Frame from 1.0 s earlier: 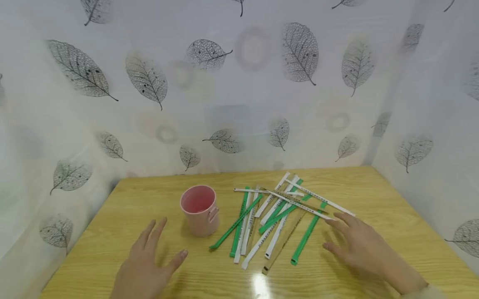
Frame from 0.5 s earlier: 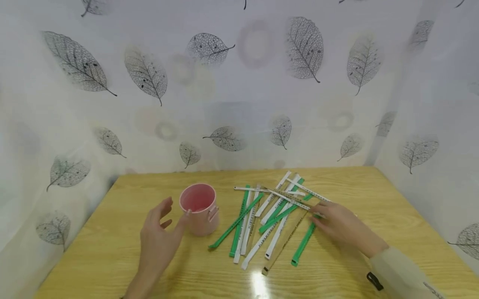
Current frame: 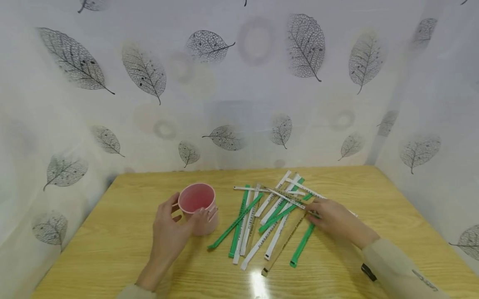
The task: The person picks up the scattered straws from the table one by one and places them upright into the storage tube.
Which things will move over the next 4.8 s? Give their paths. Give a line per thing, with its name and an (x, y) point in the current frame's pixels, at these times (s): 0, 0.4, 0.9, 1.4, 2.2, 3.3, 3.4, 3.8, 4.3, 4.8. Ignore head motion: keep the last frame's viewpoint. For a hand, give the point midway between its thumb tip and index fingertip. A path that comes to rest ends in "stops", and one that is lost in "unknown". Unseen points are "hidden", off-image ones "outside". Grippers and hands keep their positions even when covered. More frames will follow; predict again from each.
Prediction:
white paper-wrapped straw: (296, 203) (296, 204) (296, 196) (300, 180) (289, 165) (229, 149) (223, 149) (209, 162) (207, 178) (205, 184)
right hand: (306, 215) (304, 211) (306, 205) (300, 185) (287, 173) (227, 161) (220, 160) (207, 170) (206, 188) (206, 196)

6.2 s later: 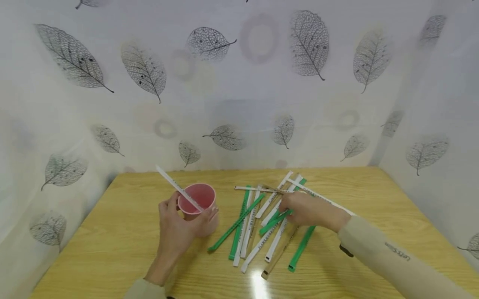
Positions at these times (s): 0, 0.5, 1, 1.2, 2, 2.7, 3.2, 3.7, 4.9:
green paper-wrapped straw: (284, 216) (278, 221) (279, 220) (280, 216) (259, 168) (220, 152) (209, 169) (210, 180) (184, 185)
right hand: (284, 217) (283, 223) (282, 222) (279, 219) (256, 166) (218, 145) (205, 167) (207, 183) (251, 172)

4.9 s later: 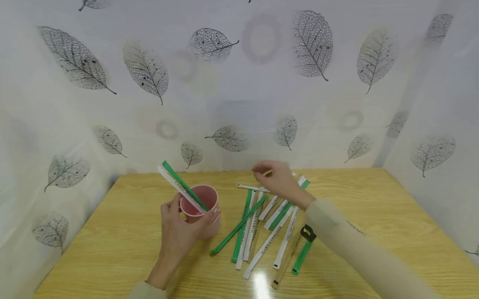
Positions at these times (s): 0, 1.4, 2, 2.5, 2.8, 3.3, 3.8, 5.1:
white paper-wrapped straw: hidden (312, 208) (316, 211) (311, 196) (279, 171) (246, 155) (219, 155) (189, 213)
right hand: (253, 174) (304, 208) (307, 211) (300, 194) (277, 173) (245, 154) (218, 156) (221, 186)

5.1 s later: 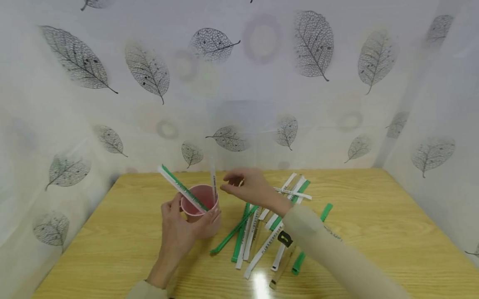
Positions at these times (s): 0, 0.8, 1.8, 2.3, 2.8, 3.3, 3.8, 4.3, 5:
brown paper-wrapped straw: hidden (294, 208) (288, 193) (271, 177) (244, 158) (216, 147) (202, 171) (207, 195) (185, 211)
right hand: (222, 186) (286, 203) (284, 193) (270, 180) (245, 162) (216, 153) (202, 178) (209, 205) (248, 185)

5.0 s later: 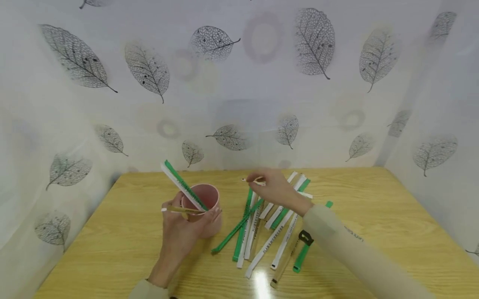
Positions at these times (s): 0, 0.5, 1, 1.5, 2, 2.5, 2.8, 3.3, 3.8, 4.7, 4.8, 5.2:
white paper-wrapped straw: (277, 188) (273, 186) (274, 187) (274, 187) (275, 184) (259, 170) (243, 163) (227, 144) (205, 154) (207, 189) (207, 188) (189, 196)
right hand: (248, 184) (273, 185) (270, 190) (271, 190) (273, 186) (256, 170) (242, 164) (228, 147) (203, 154) (207, 202) (208, 201) (237, 194)

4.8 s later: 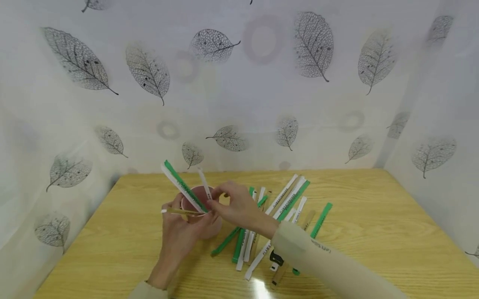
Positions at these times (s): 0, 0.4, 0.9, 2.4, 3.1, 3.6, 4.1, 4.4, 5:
white paper-wrapped straw: (207, 189) (186, 197) stops
brown paper-wrapped straw: (281, 271) (281, 271) (291, 251) (275, 181) (240, 153) (213, 169) (206, 188) (209, 191) (181, 209)
right hand: (208, 202) (237, 195) (286, 246) (276, 188) (237, 159) (212, 178) (208, 202) (210, 203) (247, 194)

